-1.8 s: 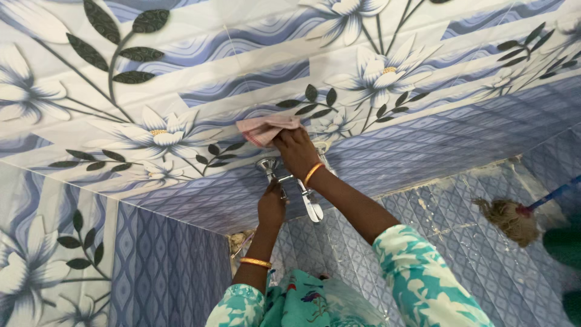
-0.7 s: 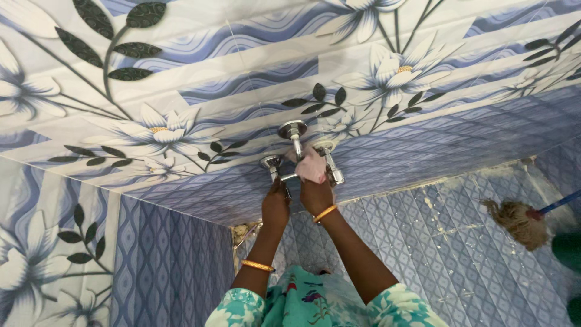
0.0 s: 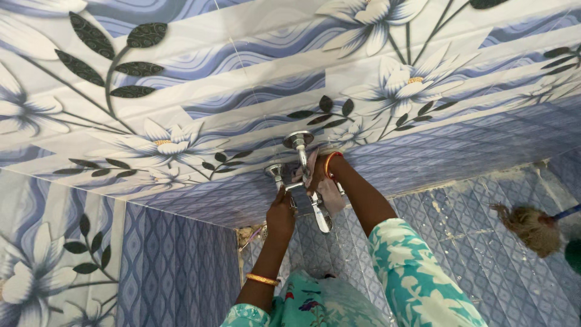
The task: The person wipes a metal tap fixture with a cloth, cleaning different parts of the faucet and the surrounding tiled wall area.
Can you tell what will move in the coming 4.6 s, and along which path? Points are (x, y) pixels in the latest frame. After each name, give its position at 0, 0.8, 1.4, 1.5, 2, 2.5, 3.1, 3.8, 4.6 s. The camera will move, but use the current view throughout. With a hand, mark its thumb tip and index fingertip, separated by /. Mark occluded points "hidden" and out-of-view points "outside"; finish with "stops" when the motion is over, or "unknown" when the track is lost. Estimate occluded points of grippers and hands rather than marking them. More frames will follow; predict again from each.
pink cloth: (328, 189) (343, 192) (336, 172) (335, 170) (336, 171) (357, 184) (336, 165) (333, 195) (343, 177)
right hand: (310, 186)/(303, 179) (340, 200)/(332, 190) (328, 191)/(330, 191) (325, 184)/(323, 171) (319, 184)/(317, 173) (375, 189)/(372, 180) (324, 180)/(336, 168) (334, 165)/(327, 164) (326, 198)/(341, 182)

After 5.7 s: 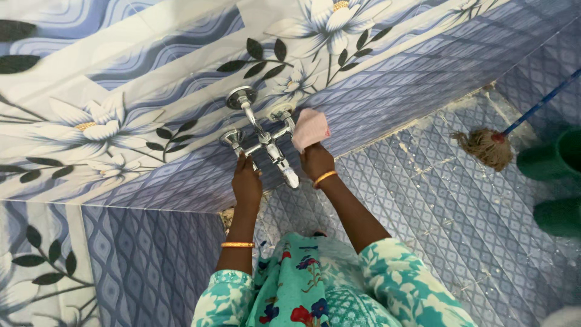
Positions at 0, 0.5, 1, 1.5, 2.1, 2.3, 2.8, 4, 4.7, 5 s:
pink cloth: (310, 128) (315, 144) (315, 143) (312, 165) (316, 155) (315, 142) (310, 143) (313, 136) (316, 144) (314, 155)
right hand: (301, 153)/(305, 145) (306, 158)/(314, 160) (305, 149)/(313, 160) (315, 143)/(315, 158) (313, 149)/(316, 152) (313, 164)/(312, 161) (309, 167)/(309, 164) (314, 154)/(317, 157) (314, 161)/(317, 159) (316, 146)/(317, 144)

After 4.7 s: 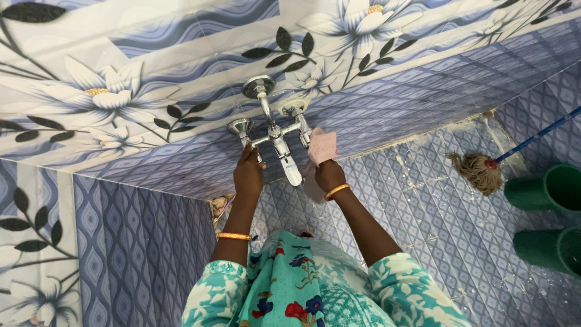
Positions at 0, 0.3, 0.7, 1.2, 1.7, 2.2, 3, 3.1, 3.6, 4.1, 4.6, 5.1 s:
pink cloth: (321, 148) (318, 159) (316, 155) (310, 154) (307, 152) (296, 148) (325, 152) (327, 156) (315, 160) (315, 158) (313, 157) (303, 158)
right hand: (317, 165)/(320, 163) (321, 150)/(322, 148) (314, 152)/(311, 146) (308, 156)/(303, 134) (325, 139)/(311, 125) (317, 143)/(307, 134) (318, 148)/(311, 137) (301, 153)/(295, 151) (294, 160)/(293, 157) (288, 162)/(296, 152) (300, 152)/(299, 145) (308, 150)/(303, 146)

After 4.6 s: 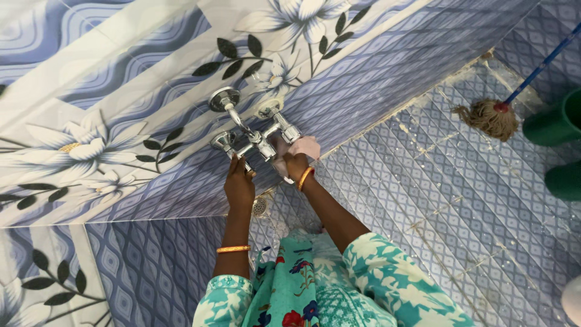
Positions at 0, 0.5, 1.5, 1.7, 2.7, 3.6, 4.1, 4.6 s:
pink cloth: (302, 150) (291, 153) (282, 114) (279, 115) (279, 98) (286, 167) (239, 149) (202, 157)
left hand: (252, 172)/(243, 158) (251, 172)/(242, 157) (257, 176)/(247, 161) (256, 176)/(247, 159) (256, 176)/(250, 161) (246, 194)/(241, 174) (250, 239)/(252, 225) (238, 251)/(240, 240)
right hand: (287, 148)/(285, 141) (294, 144)/(288, 142) (284, 144)/(276, 139) (280, 142)/(277, 138) (262, 135)/(266, 128) (281, 195)/(280, 190) (228, 175)/(231, 166) (225, 168)/(216, 154)

